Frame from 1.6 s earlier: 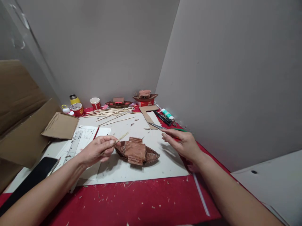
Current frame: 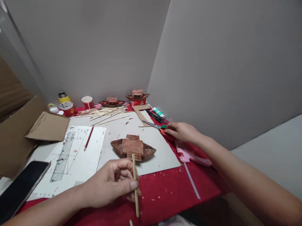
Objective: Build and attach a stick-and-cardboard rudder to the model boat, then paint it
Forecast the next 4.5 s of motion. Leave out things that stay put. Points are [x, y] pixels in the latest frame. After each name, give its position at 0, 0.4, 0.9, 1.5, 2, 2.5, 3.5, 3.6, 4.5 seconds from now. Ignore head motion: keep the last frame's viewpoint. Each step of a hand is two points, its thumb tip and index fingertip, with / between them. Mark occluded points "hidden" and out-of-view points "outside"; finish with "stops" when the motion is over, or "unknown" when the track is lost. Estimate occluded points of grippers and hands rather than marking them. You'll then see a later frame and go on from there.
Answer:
scissors with green and orange handles: [159, 127] [160, 127] [161, 123] [178, 96] [159, 129] [147, 146] stops
wooden stick: [135, 185] [125, 161] [117, 145] [114, 141] [107, 132] [105, 133] [106, 136] [106, 134] [109, 137]
left hand: [140, 183]/[135, 184] [126, 153]/[126, 155] [119, 139]/[117, 145] [115, 137]/[112, 139] [103, 128]/[101, 128] [101, 131]/[98, 129] [105, 134]/[101, 133] [103, 132]/[98, 131] [105, 134]/[102, 132]
right hand: [166, 129]/[166, 130] [168, 133]/[168, 131] [168, 128]/[169, 125] [173, 106]/[178, 107] [159, 145]/[160, 137] [150, 161]/[153, 145] [151, 158]/[157, 146] [152, 157]/[157, 144] [152, 158]/[156, 143]

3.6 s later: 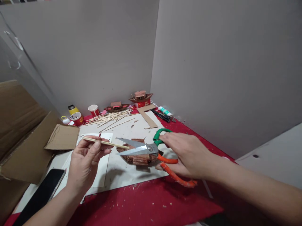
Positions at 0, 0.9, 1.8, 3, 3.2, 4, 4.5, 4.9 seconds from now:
scissors with green and orange handles: [151, 149] [151, 150] [152, 151] [152, 155] [154, 152] [156, 155] stops
wooden stick: [106, 143] [109, 146] [111, 146] [113, 146] [115, 148] [116, 150] stops
left hand: [103, 142]/[100, 141] [105, 143]/[103, 142] [107, 144]/[104, 144] [109, 143]/[106, 144] [112, 146]/[108, 147] [114, 148]/[109, 149] stops
right hand: [156, 162]/[160, 148] [156, 163]/[159, 147] [155, 163]/[159, 144] [161, 163]/[163, 156] [162, 160]/[163, 152] [164, 161]/[170, 159] [163, 161]/[169, 158] [162, 162]/[172, 162]

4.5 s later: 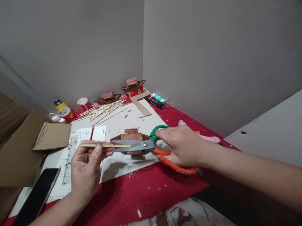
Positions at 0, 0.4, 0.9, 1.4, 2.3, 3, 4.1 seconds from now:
scissors with green and orange handles: [148, 145] [148, 147] [148, 144] [146, 115] [145, 118] stops
wooden stick: [106, 146] [106, 146] [102, 142] [98, 137] [101, 145] [103, 153] [106, 154]
left hand: [103, 144]/[100, 145] [101, 144]/[99, 145] [93, 136]/[92, 139] [93, 132]/[92, 132] [99, 136]/[98, 136] [106, 142]/[108, 142] [108, 141]/[105, 145]
right hand: [155, 150]/[162, 145] [155, 151]/[165, 149] [154, 156]/[166, 149] [149, 119]/[154, 116] [113, 164]/[118, 167] [106, 179]/[128, 177] [119, 172]/[125, 177]

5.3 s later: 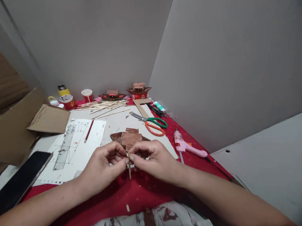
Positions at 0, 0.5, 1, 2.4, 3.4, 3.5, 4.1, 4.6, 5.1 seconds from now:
wooden stick: [129, 166] [129, 163] [131, 163] [136, 168] [136, 170] [135, 169] [121, 159] [115, 151] [117, 146]
thin wooden strip: hidden hidden hidden hidden hidden hidden [149, 184] [126, 185] [126, 185]
left hand: [129, 159]/[127, 160] [126, 164]/[128, 168] [128, 165]/[129, 168] [132, 171]/[134, 173] [131, 175]/[135, 173] [129, 169]/[133, 168] [123, 142]/[120, 139] [110, 130]/[110, 128] [115, 136]/[117, 130]
right hand: [130, 157]/[130, 162] [132, 163]/[132, 170] [135, 163]/[134, 169] [140, 170]/[139, 176] [140, 173]/[140, 181] [141, 175]/[141, 185] [148, 160]/[149, 162] [123, 158]/[119, 161] [120, 151]/[120, 159]

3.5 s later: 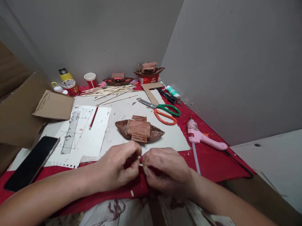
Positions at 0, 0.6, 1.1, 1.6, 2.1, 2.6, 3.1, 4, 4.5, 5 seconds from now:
wooden stick: [140, 159] [125, 149] [117, 141] [120, 134] [127, 140] [121, 140] [132, 128] [120, 132] [126, 142] [140, 149]
thin wooden strip: hidden [154, 173] [130, 171] stops
left hand: [133, 159]/[137, 158] [127, 131]/[124, 128] [112, 117]/[112, 115] [118, 124]/[121, 117] [113, 120]/[113, 127] [109, 126]/[109, 136] [124, 147]/[121, 149] [125, 134]/[122, 132] [130, 140]/[132, 145] [139, 153]/[137, 159]
right hand: [146, 166]/[147, 177] [156, 151]/[157, 154] [127, 149]/[122, 151] [123, 140]/[124, 149] [129, 140]/[125, 149] [124, 145]/[123, 153] [133, 135]/[130, 144] [131, 143]/[130, 155] [150, 128]/[143, 131] [145, 134]/[147, 145]

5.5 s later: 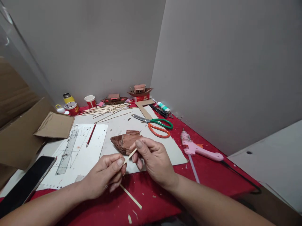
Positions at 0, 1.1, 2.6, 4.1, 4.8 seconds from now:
scissors with green and orange handles: [149, 121] [147, 123] hidden [133, 138] [145, 127]
wooden stick: [129, 156] [103, 141] [97, 131] [115, 143] [112, 148]
left hand: [125, 158]/[123, 174] [108, 136]/[113, 135] [81, 115]/[86, 119] [108, 136]/[112, 139] [99, 130]/[99, 133]
right hand: [135, 141]/[130, 152] [158, 129]/[156, 126] unknown

